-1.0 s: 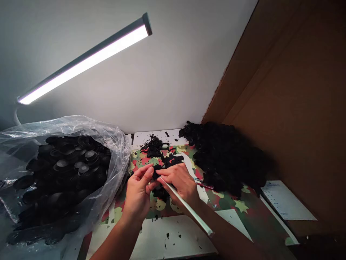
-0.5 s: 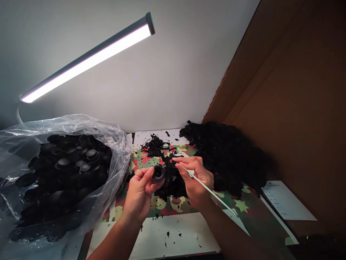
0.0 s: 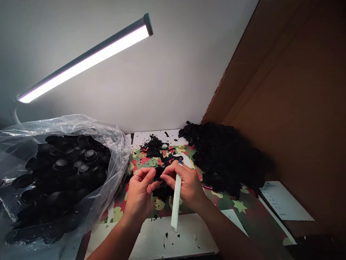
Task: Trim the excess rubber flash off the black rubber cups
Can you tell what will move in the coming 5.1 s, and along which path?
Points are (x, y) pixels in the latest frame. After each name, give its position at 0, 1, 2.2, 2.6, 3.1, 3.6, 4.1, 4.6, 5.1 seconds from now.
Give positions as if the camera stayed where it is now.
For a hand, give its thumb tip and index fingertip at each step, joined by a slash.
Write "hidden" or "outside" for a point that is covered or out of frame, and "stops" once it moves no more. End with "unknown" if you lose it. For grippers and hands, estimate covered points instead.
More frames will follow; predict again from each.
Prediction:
white flat trimming tool: (176, 197) (185, 201) (172, 193) (171, 194) (190, 176) (190, 174) (182, 183) (190, 181) (177, 183)
black rubber cup: (158, 174) (158, 176) (161, 174) (159, 175) (135, 160) (99, 155) hidden hidden hidden
black rubber cup: hidden hidden hidden hidden hidden hidden hidden (169, 164) (159, 167)
left hand: (156, 170)/(153, 172) (155, 173)/(154, 172) (162, 172)/(158, 170) (158, 171)/(156, 171) (134, 161)/(130, 158) (99, 155)/(95, 147) (107, 141)/(101, 133) (168, 170)/(167, 164) (164, 170)/(159, 168)
right hand: (164, 171)/(164, 177) (167, 177)/(170, 179) (164, 173)/(164, 177) (164, 175)/(164, 180) (181, 158)/(181, 160) (181, 158)/(182, 163) (175, 174)/(176, 176) (172, 160)/(180, 172) (164, 165)/(167, 165)

